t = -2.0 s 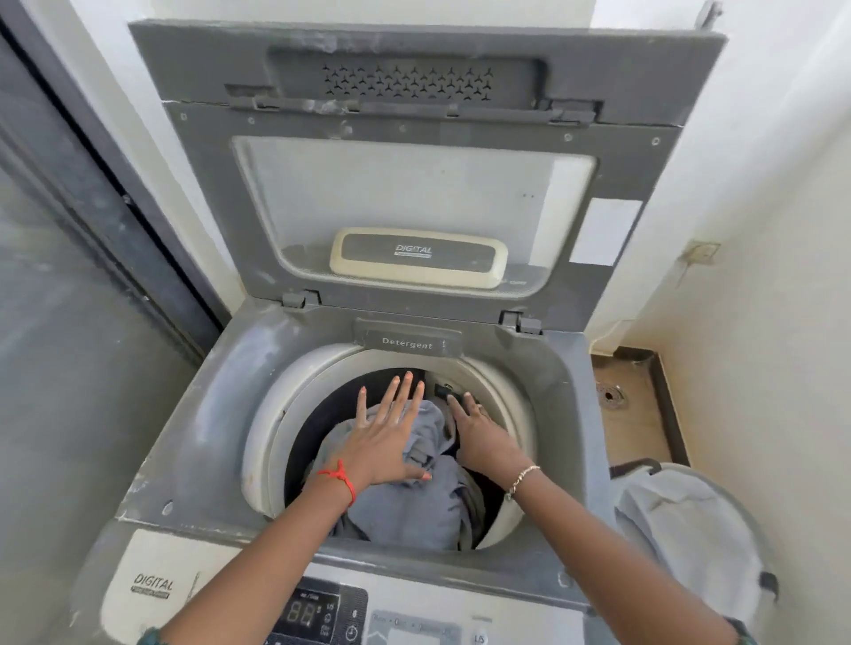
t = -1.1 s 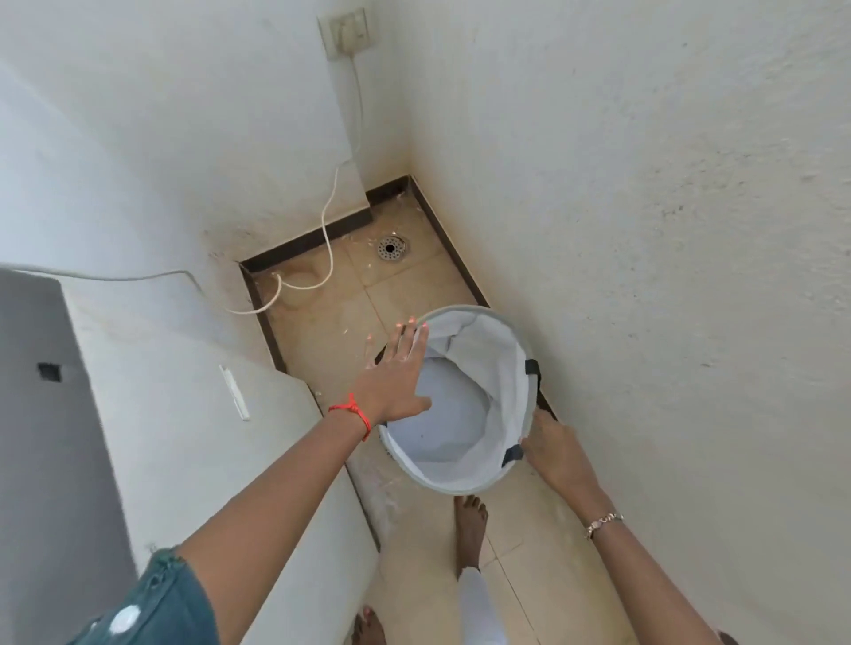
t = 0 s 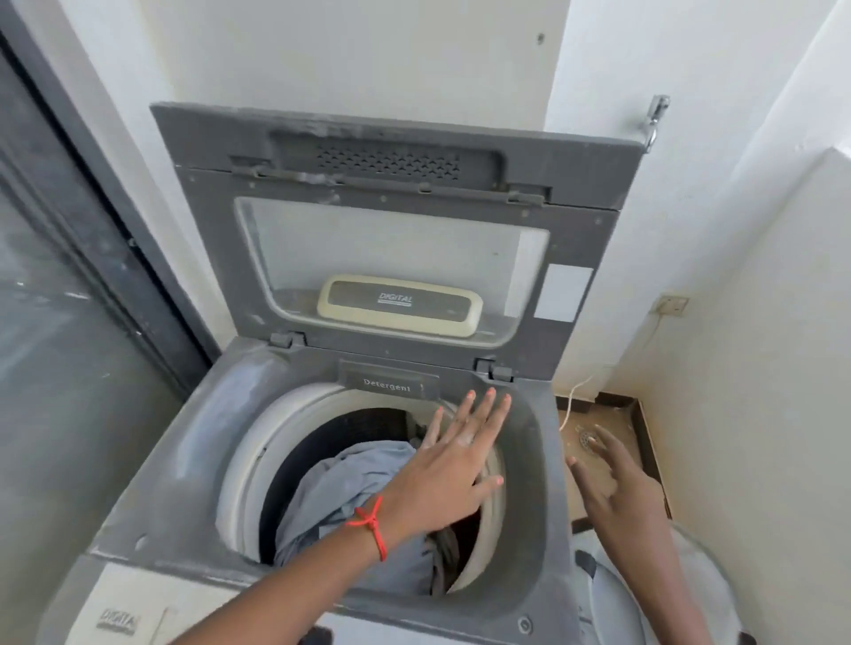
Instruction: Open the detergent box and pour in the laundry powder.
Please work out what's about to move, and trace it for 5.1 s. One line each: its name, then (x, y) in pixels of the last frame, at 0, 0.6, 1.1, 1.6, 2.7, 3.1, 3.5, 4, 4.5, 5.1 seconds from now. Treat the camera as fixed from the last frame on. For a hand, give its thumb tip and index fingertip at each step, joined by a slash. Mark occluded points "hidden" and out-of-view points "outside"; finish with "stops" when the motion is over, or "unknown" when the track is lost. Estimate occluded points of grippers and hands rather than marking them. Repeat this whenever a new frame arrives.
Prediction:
grey detergent drawer: (388, 383) (388, 383) (388, 382) (387, 382) (381, 384) (377, 394) (377, 397) (348, 398) stops
left hand: (501, 470)/(505, 392) (375, 380)/(376, 396) (368, 358)/(382, 374) (362, 377)/(377, 384) (353, 395)/(369, 385) (347, 411)/(366, 401) (341, 422)/(362, 425) (374, 398)/(384, 425) (411, 405)/(390, 352) (742, 370)/(732, 346)
right hand: (568, 464)/(585, 428) (400, 408)/(420, 412) (410, 372)/(407, 392) (414, 379)/(413, 393) (400, 386)/(402, 397) (408, 417)/(402, 416) (414, 428)/(410, 427) (417, 445)/(430, 440) (422, 429)/(449, 378) (727, 413)/(750, 370)

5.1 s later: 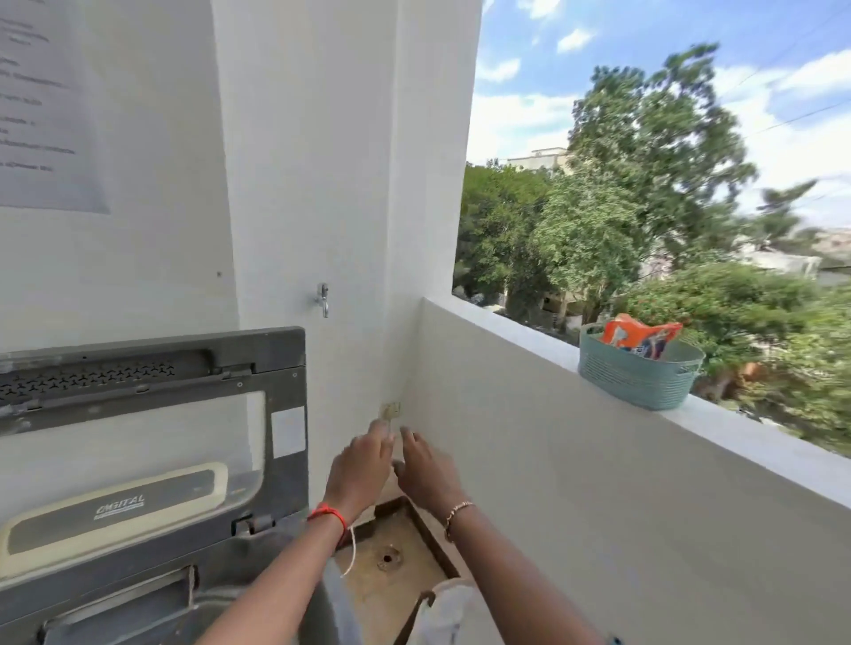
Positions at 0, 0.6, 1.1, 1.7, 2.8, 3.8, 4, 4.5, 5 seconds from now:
orange Surf Excel laundry powder packet: (640, 340) (640, 340) (643, 338) (636, 307) (290, 387) (226, 553) (226, 558) (218, 532) (202, 534)
left hand: (391, 432)/(387, 421) (649, 318)/(631, 306) (640, 329)/(622, 305) (627, 309)/(587, 288) (299, 410)/(278, 395) (136, 581)/(146, 575) (140, 609)/(147, 599) outside outside
right hand: (399, 459)/(401, 430) (661, 336)/(664, 312) (641, 332)/(646, 324) (652, 273)/(648, 284) (306, 377)/(363, 322) (213, 606)/(218, 578) (217, 610)/(229, 576) (216, 573)/(237, 535) (208, 565)/(226, 526)

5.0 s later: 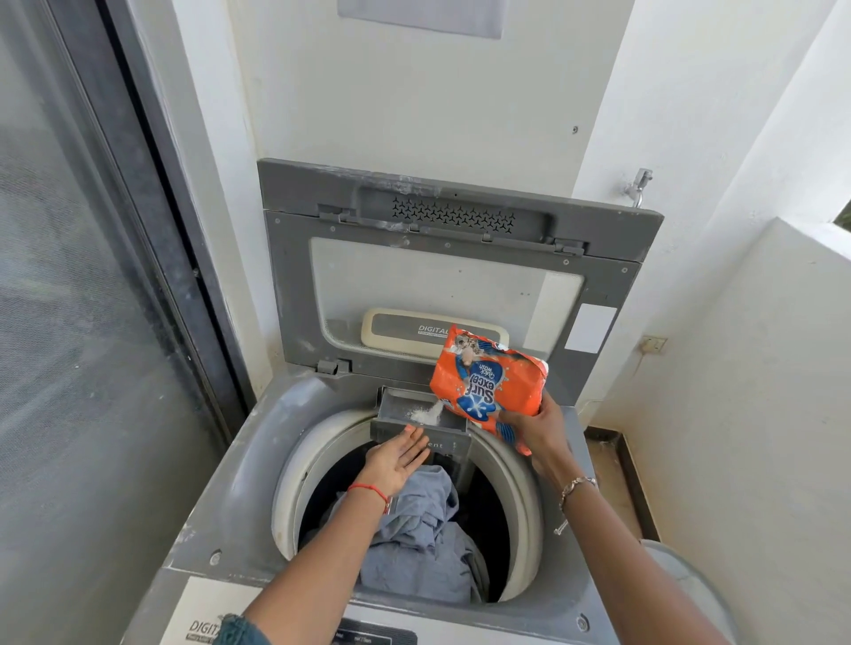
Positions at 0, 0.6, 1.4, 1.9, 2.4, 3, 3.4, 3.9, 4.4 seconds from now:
orange Surf Excel laundry powder packet: (488, 386) (481, 380) (500, 386) (579, 386) outside outside outside outside outside
left hand: (415, 433)/(419, 433) (413, 431)/(418, 431) (426, 419)/(435, 422) (522, 386)/(525, 382) (797, 362)/(790, 357) outside outside outside outside
right hand: (493, 415)/(511, 390) (487, 411)/(504, 385) (496, 417)/(512, 398) (554, 408)/(546, 385) outside/(810, 390) outside outside outside outside

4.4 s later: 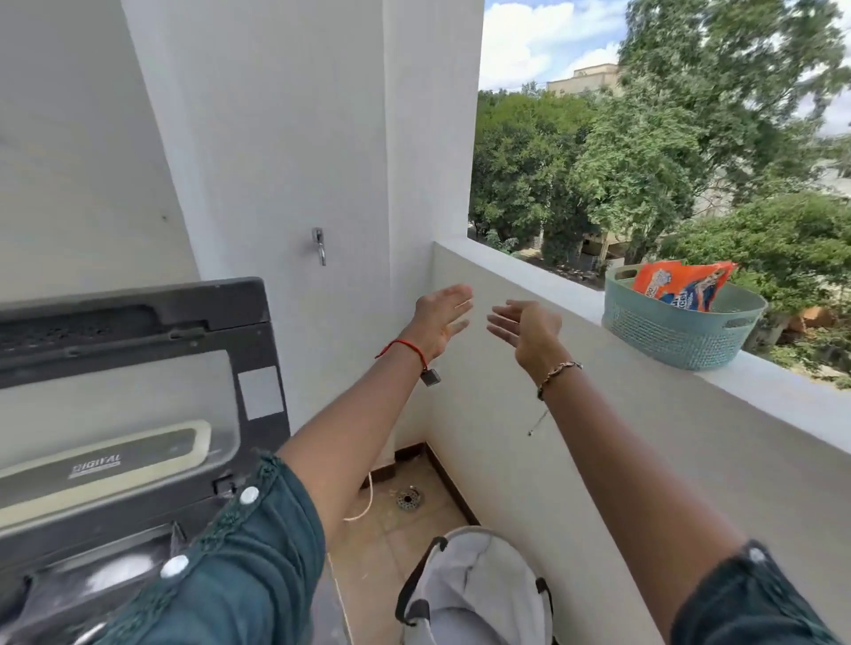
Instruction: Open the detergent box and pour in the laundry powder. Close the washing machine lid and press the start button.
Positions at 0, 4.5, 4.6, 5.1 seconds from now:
left hand: (470, 295)/(473, 293) (32, 469)/(37, 521) (40, 443)/outside (50, 367)/outside
right hand: (507, 309)/(503, 308) (146, 503)/(154, 494) (113, 480)/(107, 475) (59, 348)/(41, 315)

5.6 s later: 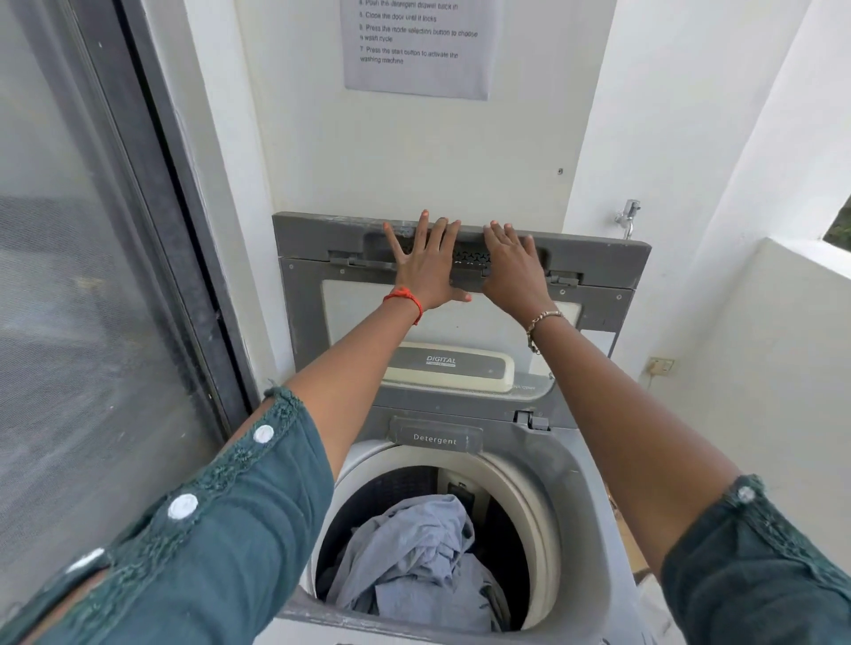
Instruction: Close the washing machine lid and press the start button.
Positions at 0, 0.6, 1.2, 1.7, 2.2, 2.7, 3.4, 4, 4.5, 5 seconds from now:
grey washing machine lid with window: (449, 319) (438, 356) (431, 481) (430, 490) (430, 489) (432, 494) (430, 498) (427, 500) (422, 508) (422, 508)
left hand: (473, 294)/(453, 218) (393, 321)/(447, 269) (368, 573)/(427, 516) (402, 597)/(412, 526) (413, 589)/(421, 526) (413, 590)/(423, 529) (410, 601)/(425, 532) (399, 615)/(423, 534) stops
right hand: (494, 270)/(492, 219) (465, 321)/(471, 280) (435, 549)/(450, 548) (417, 566)/(413, 566) (414, 582)/(414, 553) (417, 583)/(417, 552) (421, 589)/(431, 552) (424, 595)/(444, 545) outside/(496, 551) outside/(530, 593)

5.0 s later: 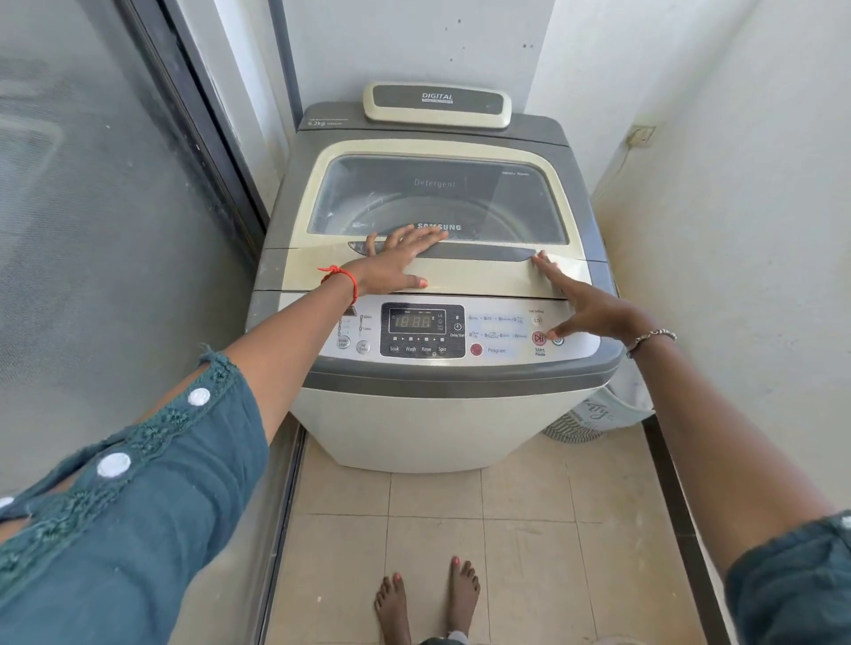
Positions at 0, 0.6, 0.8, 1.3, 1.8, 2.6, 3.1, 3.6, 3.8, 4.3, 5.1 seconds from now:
right hand: (547, 343)/(529, 262) (561, 351)/(525, 268) (560, 351)/(527, 268) (540, 336)/(525, 263) (454, 323)/(517, 257) (409, 341)/(461, 267) (406, 344)/(461, 269) (404, 342)/(461, 266) (403, 345)/(462, 265) (403, 346)/(458, 265) (400, 345)/(455, 268)

